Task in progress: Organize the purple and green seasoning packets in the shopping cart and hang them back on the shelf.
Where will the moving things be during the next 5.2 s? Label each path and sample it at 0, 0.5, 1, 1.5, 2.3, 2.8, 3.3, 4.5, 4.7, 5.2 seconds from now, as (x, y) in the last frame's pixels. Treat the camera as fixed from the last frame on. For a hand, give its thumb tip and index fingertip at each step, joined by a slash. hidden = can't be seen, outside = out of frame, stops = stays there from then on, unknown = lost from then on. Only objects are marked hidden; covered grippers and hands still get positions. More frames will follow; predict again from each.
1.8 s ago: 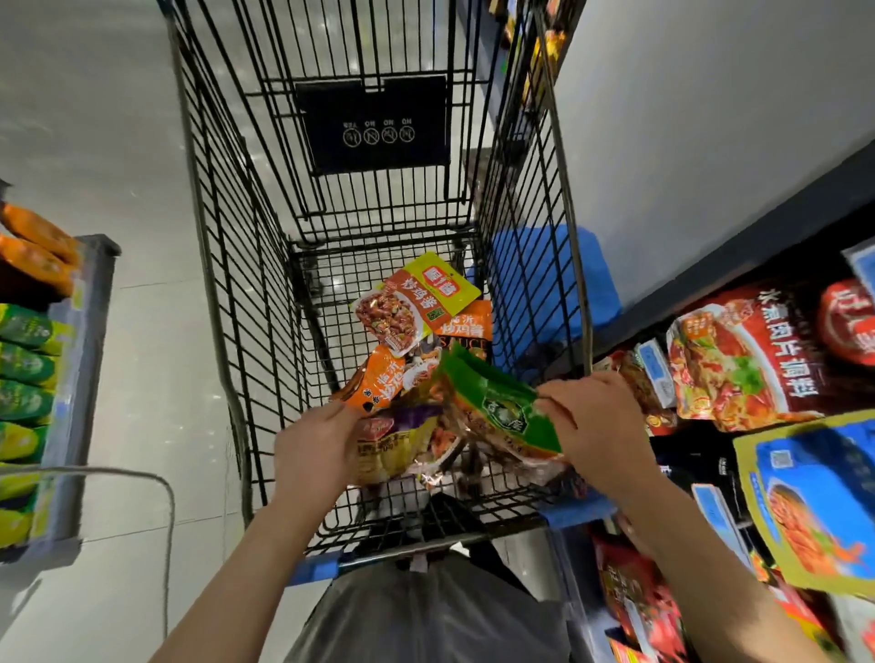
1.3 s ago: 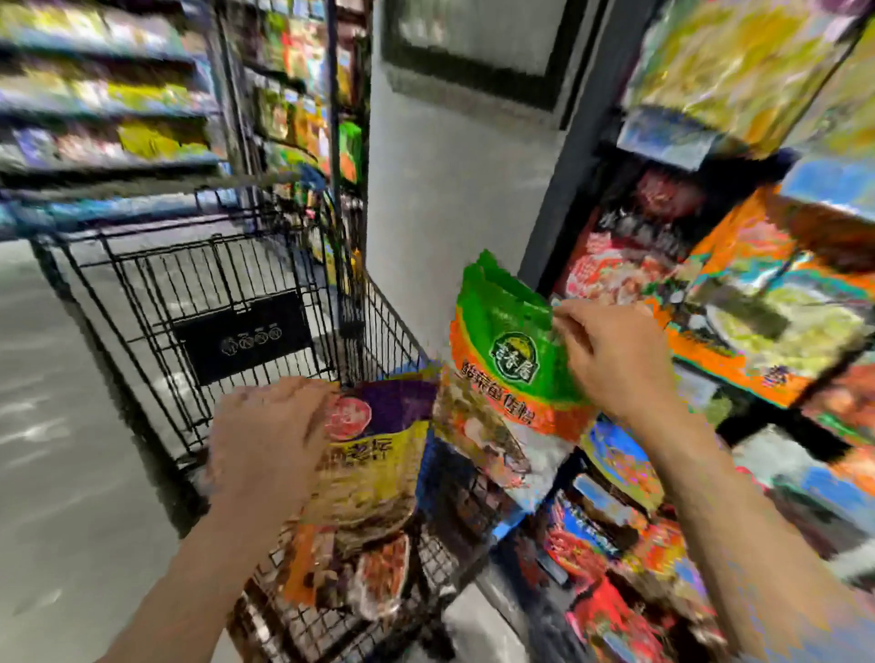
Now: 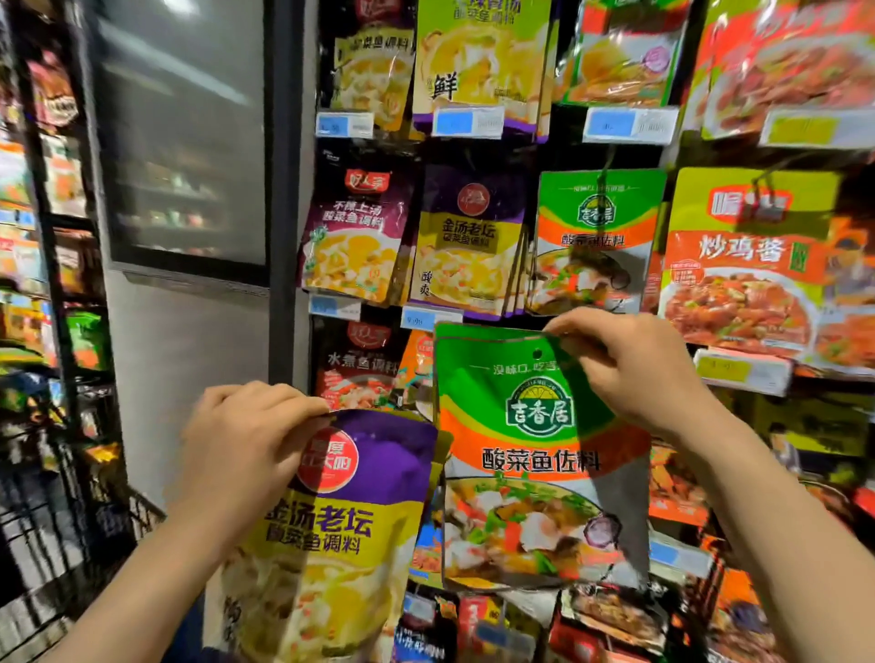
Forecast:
green seasoning packet: (540, 458) (588, 440) (632, 393) (597, 274) (591, 263) (587, 248) (586, 256) (577, 242) (581, 240) (596, 235)
purple and yellow seasoning packet: (328, 540) (387, 498) (437, 445) (453, 342) (446, 302) (461, 300) (470, 304) (488, 326) (482, 329) (549, 346)
yellow and red chicken sauce packet: (440, 458) (489, 425) hidden hidden hidden hidden hidden hidden (566, 273) (633, 305)
left hand: (320, 420)/(325, 413) (375, 387)/(382, 378) (428, 332)/(430, 325) (450, 231)/(448, 229) (447, 221)/(450, 217) (461, 221)/(461, 222) (472, 225)/(469, 229) (489, 239)/(490, 240) (486, 241)/(489, 238) (543, 240)/(541, 235)
right hand: (577, 348)/(540, 328) (625, 309)/(592, 298) (680, 253)/(659, 251) (665, 165)/(690, 139) (634, 156)/(696, 95) (628, 159)/(688, 98) (623, 168)/(647, 140) (553, 250)/(578, 206) (564, 231)/(578, 211) (618, 277)/(608, 275)

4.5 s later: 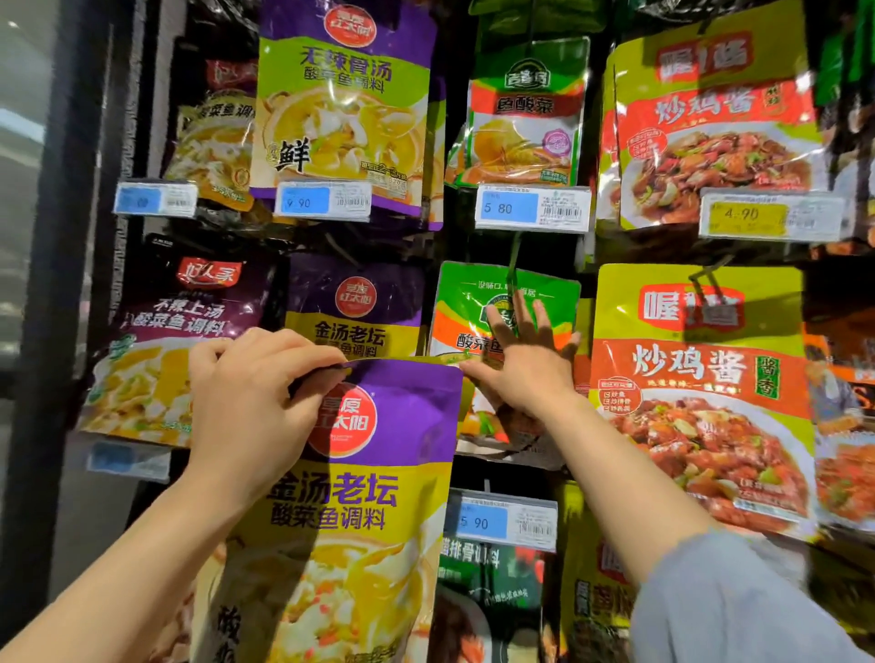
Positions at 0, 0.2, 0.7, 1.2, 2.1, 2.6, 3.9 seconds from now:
green seasoning packet: (492, 349) (493, 351) (509, 342) stops
purple and yellow seasoning packet: (335, 519) (321, 531) (425, 595) outside outside outside outside
yellow and red chicken sauce packet: hidden (464, 417) (573, 493) (642, 650) (379, 644) (341, 638) outside
left hand: (338, 365)/(344, 363) (331, 368)/(339, 362) (406, 379)/(410, 365) (384, 471)/(395, 429) (165, 408)/(191, 395) (110, 389)/(135, 352) (285, 577)/(310, 509)
right hand: (460, 362)/(489, 304) (466, 344)/(485, 314) (542, 438)/(524, 438) (560, 496)/(564, 501) (397, 475)/(420, 481) (318, 519)/(306, 531) (646, 486)/(672, 432)

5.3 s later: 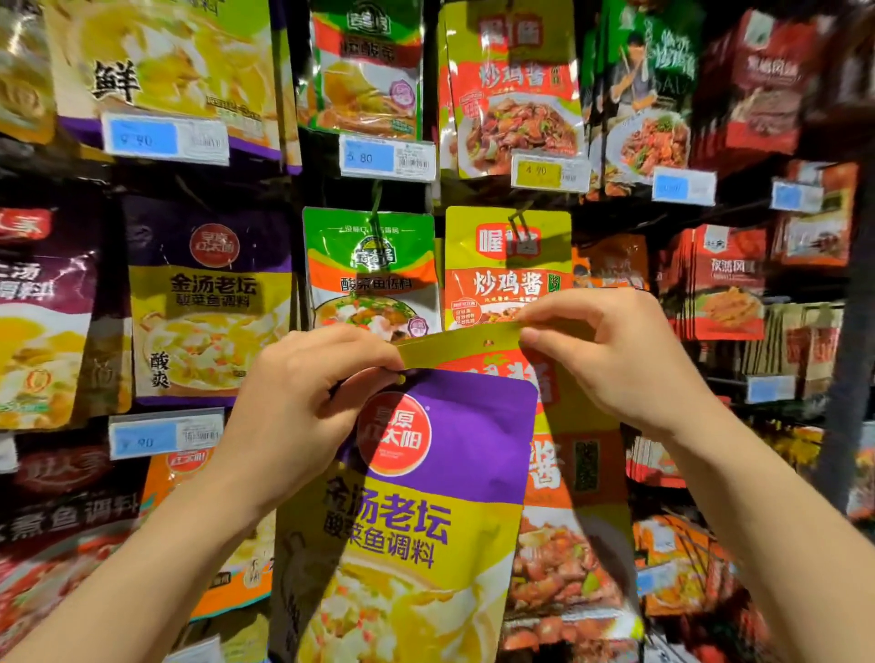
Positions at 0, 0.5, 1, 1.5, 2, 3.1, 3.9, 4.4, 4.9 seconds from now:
purple and yellow seasoning packet: (410, 526) (509, 366) (496, 326) (477, 318) (470, 337) (351, 367) (190, 320) (189, 329) (210, 309)
yellow and red chicken sauce packet: (567, 485) (544, 355) (507, 330) (506, 331) (506, 338) (508, 308) stops
left hand: (391, 372)/(401, 366) (498, 247)/(500, 236) (491, 206)/(489, 198) (474, 209)/(475, 203) (460, 235)/(462, 230) (249, 266)/(218, 232) (94, 185)/(37, 142) (149, 295)/(127, 240) (197, 351)/(201, 305)
right hand: (519, 330)/(509, 318) (573, 222)/(593, 207) (556, 206)/(590, 180) (545, 202)/(574, 161) (533, 219)/(564, 181) (362, 235)/(379, 227) (241, 198)/(236, 180) (219, 268)/(235, 238) (209, 342)/(217, 299)

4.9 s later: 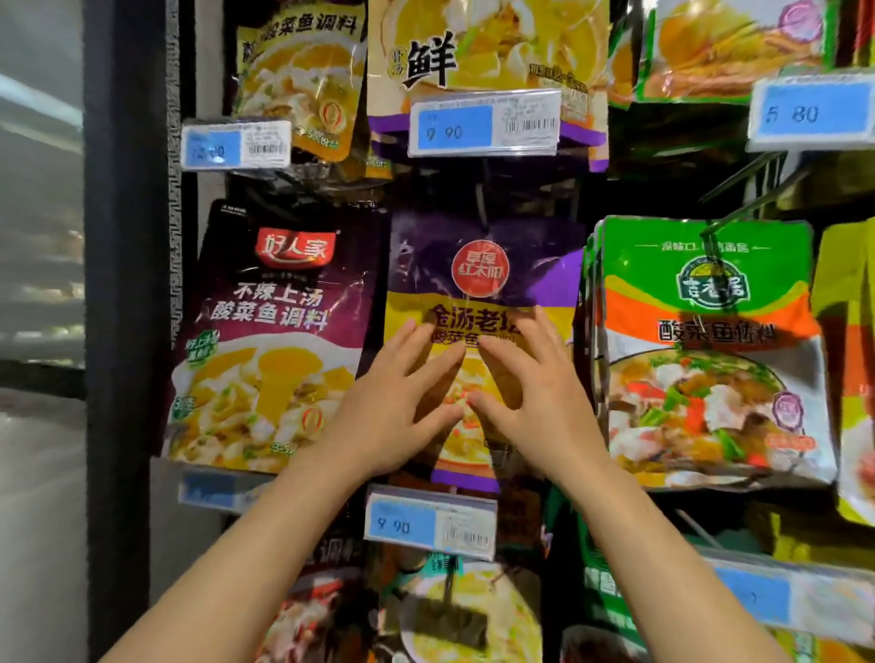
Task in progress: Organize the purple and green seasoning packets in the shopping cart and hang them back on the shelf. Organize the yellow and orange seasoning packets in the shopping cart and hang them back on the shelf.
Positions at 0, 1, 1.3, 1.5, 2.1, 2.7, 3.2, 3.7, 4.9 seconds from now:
right hand: (470, 390)/(481, 334) outside unknown

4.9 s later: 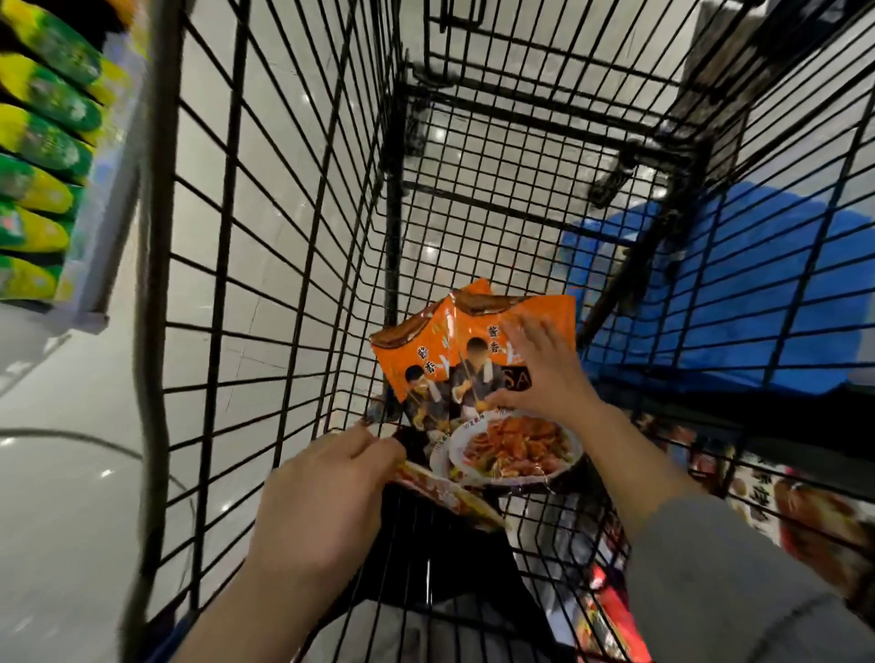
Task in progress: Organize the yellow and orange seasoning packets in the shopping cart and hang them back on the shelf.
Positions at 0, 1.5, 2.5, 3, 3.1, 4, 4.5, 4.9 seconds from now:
yellow and red chicken sauce packet: (444, 492) (455, 481) (474, 514) outside outside hidden hidden hidden
orange sauce packets: (492, 383) (488, 402) (546, 498) hidden hidden hidden hidden hidden
left hand: (369, 495)/(398, 478) (382, 466)/(393, 463) (422, 529)/(427, 515) unknown
right hand: (483, 398)/(505, 315) (490, 336)/(483, 325) (611, 473)/(598, 456) unknown

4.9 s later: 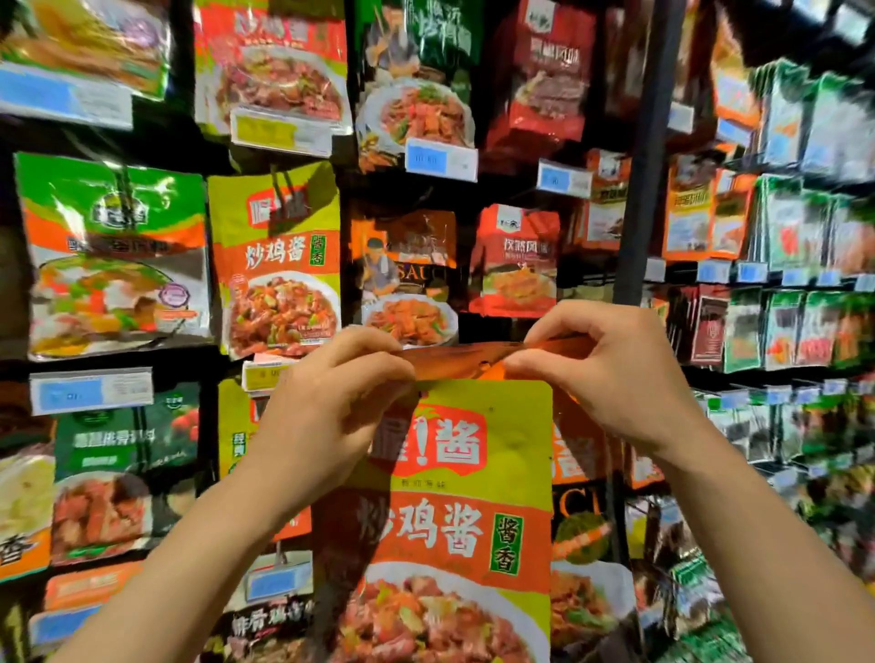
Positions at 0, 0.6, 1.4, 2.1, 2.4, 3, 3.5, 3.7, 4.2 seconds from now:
yellow and red chicken sauce packet: (435, 526) (394, 334) (384, 292) (395, 295) (401, 309) (386, 360) (374, 374) (373, 371) (319, 343)
orange sauce packets: (581, 492) (485, 310) (467, 291) (467, 289) (468, 290) (425, 250) (420, 265) stops
left hand: (402, 378)/(408, 379) (389, 245)/(391, 246) (384, 199)/(392, 200) (379, 215)/(384, 214) (384, 227)/(387, 229) (359, 277)/(359, 277) (336, 297)/(344, 293) (334, 295)/(336, 289) (271, 244)/(276, 234)
right hand: (503, 357)/(521, 354) (457, 215)/(459, 218) (446, 186)/(450, 194) (442, 197)/(471, 171) (433, 198)/(467, 174) (408, 299)/(403, 252) (417, 284)/(408, 256) (414, 295)/(410, 257) (342, 268)/(340, 241)

